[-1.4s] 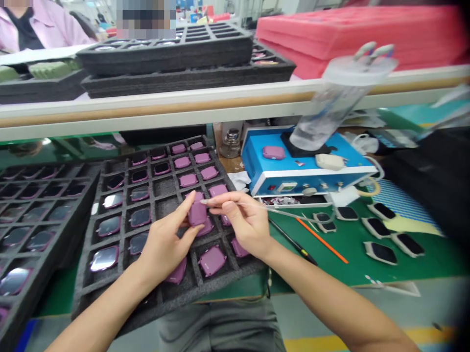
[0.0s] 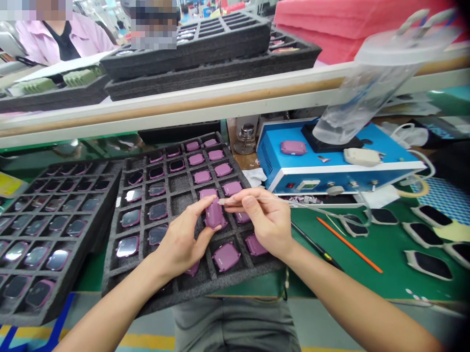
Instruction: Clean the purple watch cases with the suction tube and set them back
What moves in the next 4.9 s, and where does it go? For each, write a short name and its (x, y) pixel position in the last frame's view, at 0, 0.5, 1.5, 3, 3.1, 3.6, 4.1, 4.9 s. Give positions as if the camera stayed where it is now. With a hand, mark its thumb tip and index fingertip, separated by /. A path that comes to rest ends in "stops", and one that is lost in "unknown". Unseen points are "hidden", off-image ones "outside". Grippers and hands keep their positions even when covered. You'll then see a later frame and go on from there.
purple watch case: (214, 214) (213, 215) (213, 213) (213, 213) (214, 212) (213, 213) (198, 193) (193, 191)
thin clear suction tube: (261, 202) (261, 203) (260, 199) (259, 199) (259, 199) (258, 199) (261, 193) (268, 218)
left hand: (214, 226)/(214, 199) (213, 226)/(213, 199) (210, 223)/(214, 198) (211, 224)/(214, 205) (212, 224)/(213, 206) (211, 224)/(215, 205) (208, 208)/(192, 176) (206, 204)/(194, 178)
right hand: (245, 198)/(234, 201) (243, 198)/(233, 201) (241, 196)/(230, 199) (240, 196)/(228, 199) (239, 196)/(228, 198) (241, 196)/(229, 199) (251, 188)/(235, 189) (360, 259)/(340, 251)

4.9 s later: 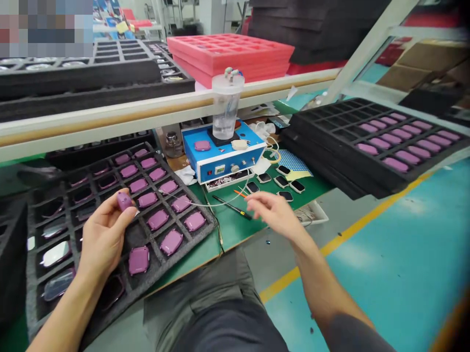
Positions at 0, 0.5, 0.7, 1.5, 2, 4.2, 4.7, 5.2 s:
purple watch case: (125, 201) (122, 209) (130, 213) (130, 221) (131, 222) hidden hidden hidden
orange stick: (241, 195) (249, 200) (266, 198) (175, 218) (177, 217) hidden hidden (251, 209)
left hand: (138, 207)/(126, 191) (130, 213)/(126, 196) (121, 211)/(138, 203) (119, 216)/(142, 207) (122, 216)/(143, 207) outside unknown
right hand: (245, 208)/(240, 209) (261, 204)/(259, 206) (272, 205)/(270, 211) (179, 222)/(173, 221) (180, 222)/(173, 221) unknown

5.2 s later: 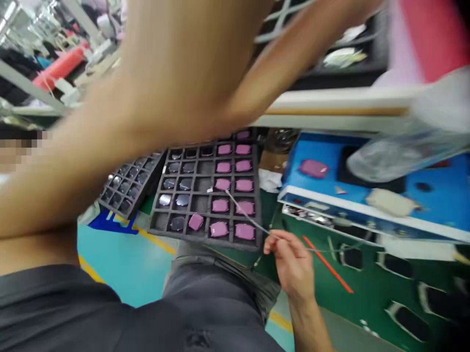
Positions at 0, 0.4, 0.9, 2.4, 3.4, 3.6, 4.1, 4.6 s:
purple watch case: (196, 222) (199, 224) (177, 207) (188, 217) (212, 193) (215, 193) stops
thin clear suction tube: (257, 225) (237, 228) (238, 201) (223, 227) (240, 205) stops
right hand: (277, 240)/(271, 234) (242, 240)/(246, 232) (212, 190)/(217, 192) (191, 226)/(207, 212) (233, 197)/(232, 195) (233, 201)/(234, 198) (233, 202)/(229, 198) (233, 201)/(228, 198)

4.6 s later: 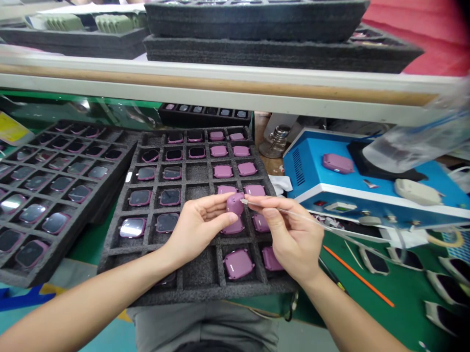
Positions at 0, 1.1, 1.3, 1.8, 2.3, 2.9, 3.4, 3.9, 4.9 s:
purple watch case: (235, 204) (233, 203) (234, 203) (232, 199) (231, 199) (231, 199) (232, 199) (229, 201) (202, 261)
thin clear suction tube: (286, 210) (289, 210) (294, 210) (304, 209) (305, 210) (306, 210) (307, 210) (303, 213) (305, 223)
left hand: (243, 217)/(238, 193) (244, 217)/(239, 193) (244, 216)/(238, 192) (246, 213)/(237, 191) (245, 213)/(234, 190) (247, 218)/(234, 189) (246, 214)/(235, 187) (246, 214)/(236, 190) (202, 153)/(201, 148)
right hand: (264, 210)/(257, 204) (265, 209)/(257, 206) (266, 207)/(256, 205) (268, 204)/(258, 201) (268, 204)/(258, 201) (267, 203)/(258, 200) (266, 203)/(258, 200) (266, 206)/(259, 202) (278, 210)/(268, 207)

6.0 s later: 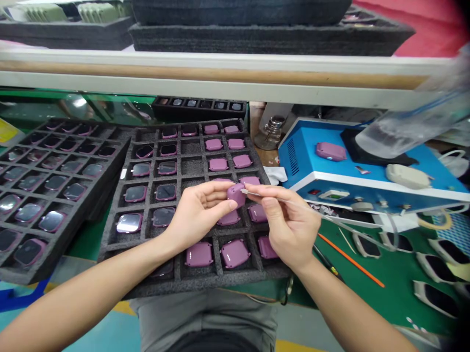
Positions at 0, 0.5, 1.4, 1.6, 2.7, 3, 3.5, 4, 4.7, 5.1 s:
thin clear suction tube: (286, 201) (286, 201) (296, 198) stops

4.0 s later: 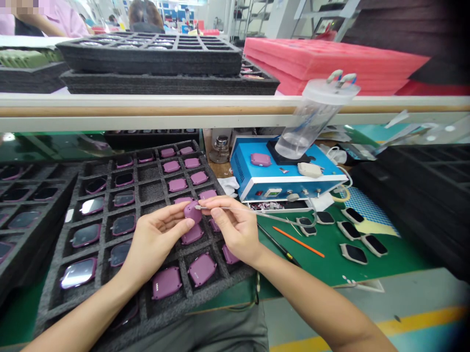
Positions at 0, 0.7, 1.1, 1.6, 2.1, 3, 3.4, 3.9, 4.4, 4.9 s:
purple watch case: (192, 211) (193, 212) (192, 213) (169, 214) (153, 260) hidden hidden hidden hidden hidden
purple watch case: (145, 155) (145, 155) (145, 155) (145, 155) (145, 155) (191, 217) (189, 220) (188, 221) (190, 216) (192, 214)
thin clear suction tube: (237, 208) (237, 209) (236, 210) (235, 217) (227, 218) (231, 215) (230, 216) (228, 216) (233, 212) (236, 210)
left hand: (198, 221)/(192, 202) (199, 221)/(192, 202) (197, 222)/(191, 202) (164, 218)/(173, 202) (146, 191)/(153, 185) (194, 219)/(194, 208) (194, 220)/(195, 208) (194, 221)/(196, 208) (194, 219)/(192, 206) (196, 217)/(193, 204)

